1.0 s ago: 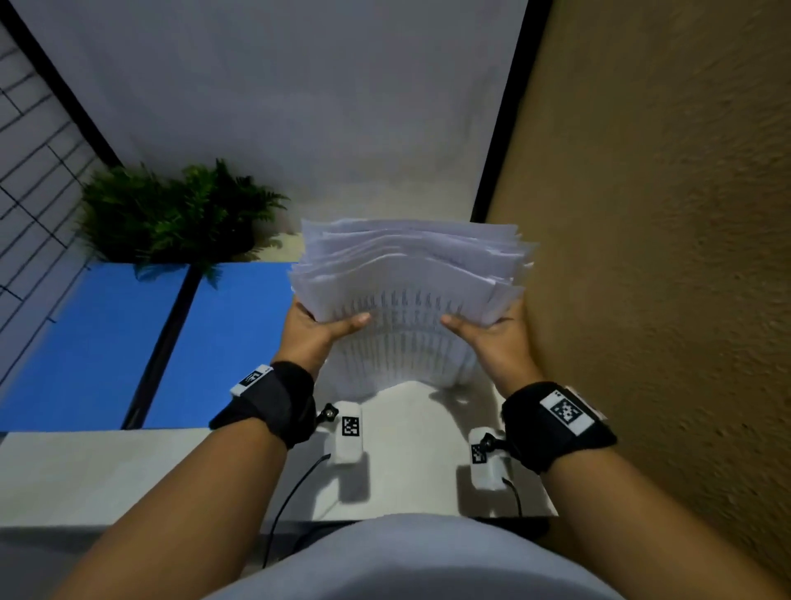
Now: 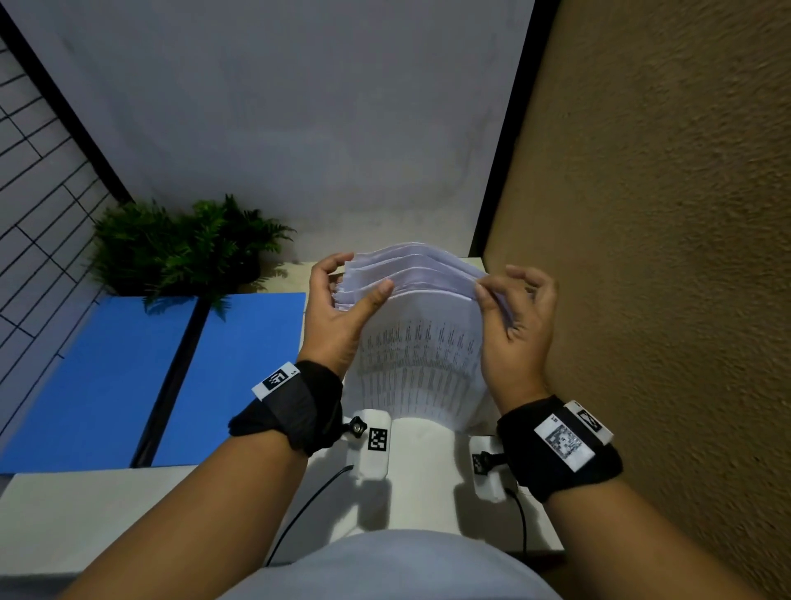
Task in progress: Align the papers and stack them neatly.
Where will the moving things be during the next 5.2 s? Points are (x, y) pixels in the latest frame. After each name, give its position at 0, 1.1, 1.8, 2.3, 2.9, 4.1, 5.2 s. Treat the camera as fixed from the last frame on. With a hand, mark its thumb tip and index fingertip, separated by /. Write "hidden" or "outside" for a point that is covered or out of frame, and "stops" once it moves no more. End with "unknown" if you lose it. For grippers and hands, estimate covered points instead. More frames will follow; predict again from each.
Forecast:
left hand: (389, 285)/(353, 256) (359, 266)/(364, 269) (358, 271)/(358, 277) (402, 310)/(348, 265) (408, 321)/(358, 275) (392, 314)/(360, 289) (391, 307)/(350, 278)
right hand: (484, 290)/(481, 284) (490, 288)/(490, 285) (486, 284)/(490, 278) (476, 287)/(479, 276) (478, 272)/(481, 264) (456, 307)/(484, 283) (437, 318)/(468, 290)

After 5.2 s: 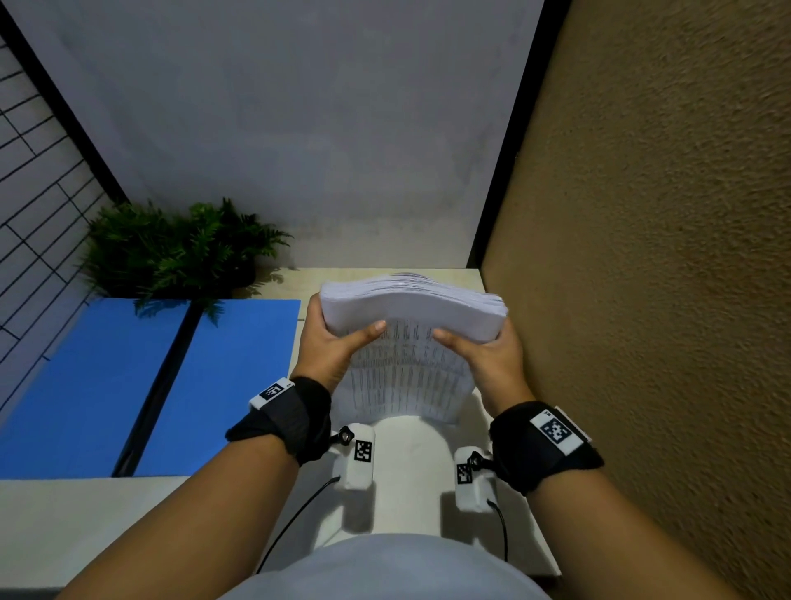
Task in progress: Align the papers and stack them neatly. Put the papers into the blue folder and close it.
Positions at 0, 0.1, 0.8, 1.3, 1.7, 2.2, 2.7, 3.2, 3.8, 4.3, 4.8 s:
stack of printed white papers: (408, 349) (408, 349) (395, 351) (402, 385) (402, 390) (402, 386) (362, 388) (281, 335) (246, 402) (254, 406) (284, 388)
blue folder with black spine: (161, 387) (161, 387) (161, 387) (161, 387) (161, 387) (161, 387) (161, 387) (155, 379) (171, 430) (178, 430) (153, 402)
left hand: (385, 322)/(345, 291) (384, 326)/(351, 297) (322, 338)/(320, 325) (338, 380)/(320, 358) (339, 390)/(317, 364) (336, 396)/(324, 374) (315, 390)/(308, 369) (146, 440)/(124, 440) (98, 495)/(79, 497) (37, 500)/(17, 502) (162, 433)/(176, 416)
right hand: (432, 335)/(464, 307) (432, 352)/(450, 330) (471, 345)/(495, 342) (468, 387)/(480, 369) (476, 401)/(493, 370) (473, 403)/(487, 373) (412, 371)/(408, 364) (314, 347)/(314, 330) (261, 404)/(275, 394) (287, 392)/(303, 376) (275, 382)/(305, 387)

